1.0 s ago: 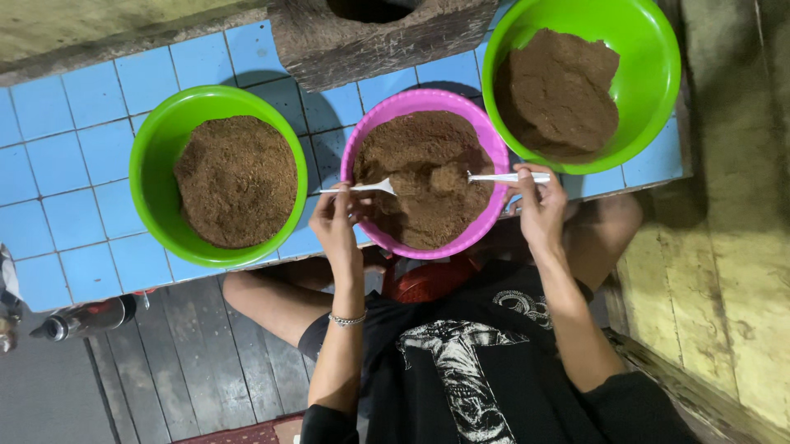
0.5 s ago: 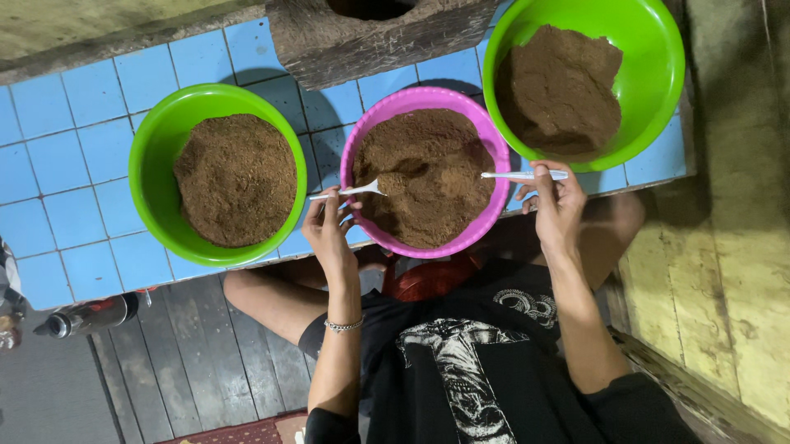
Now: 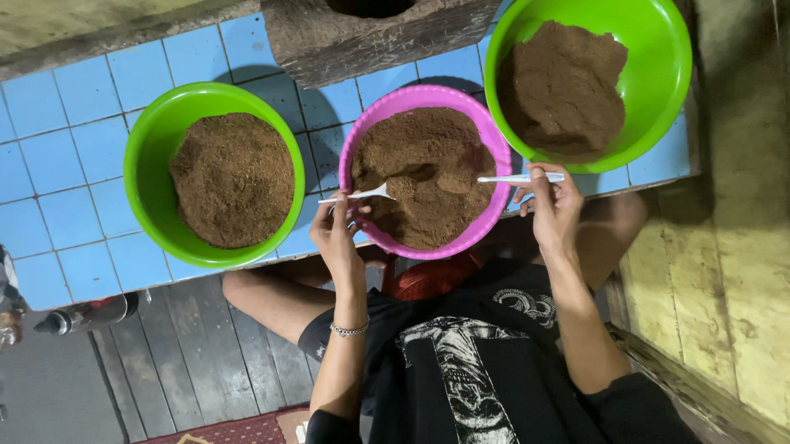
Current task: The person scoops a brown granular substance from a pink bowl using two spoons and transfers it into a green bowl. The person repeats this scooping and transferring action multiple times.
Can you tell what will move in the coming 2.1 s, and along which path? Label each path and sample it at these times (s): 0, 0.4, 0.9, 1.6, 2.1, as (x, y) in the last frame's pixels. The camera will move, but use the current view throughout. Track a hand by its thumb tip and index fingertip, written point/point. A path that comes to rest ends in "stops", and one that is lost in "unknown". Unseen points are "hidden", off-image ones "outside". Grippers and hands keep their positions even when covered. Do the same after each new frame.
white plastic spoon: (367, 194) (397, 164) (533, 108) (395, 154) (358, 182)
silver metal spoon: (505, 179) (550, 162) (638, 123) (565, 175) (471, 165)
left hand: (343, 197)/(348, 195) (373, 164)/(378, 164) (524, 114)/(532, 109) (377, 163)/(386, 153) (347, 185)/(352, 180)
right hand: (538, 171)/(530, 169) (595, 157)/(586, 149) (661, 147)/(651, 134) (604, 177)/(595, 171) (490, 170)/(478, 167)

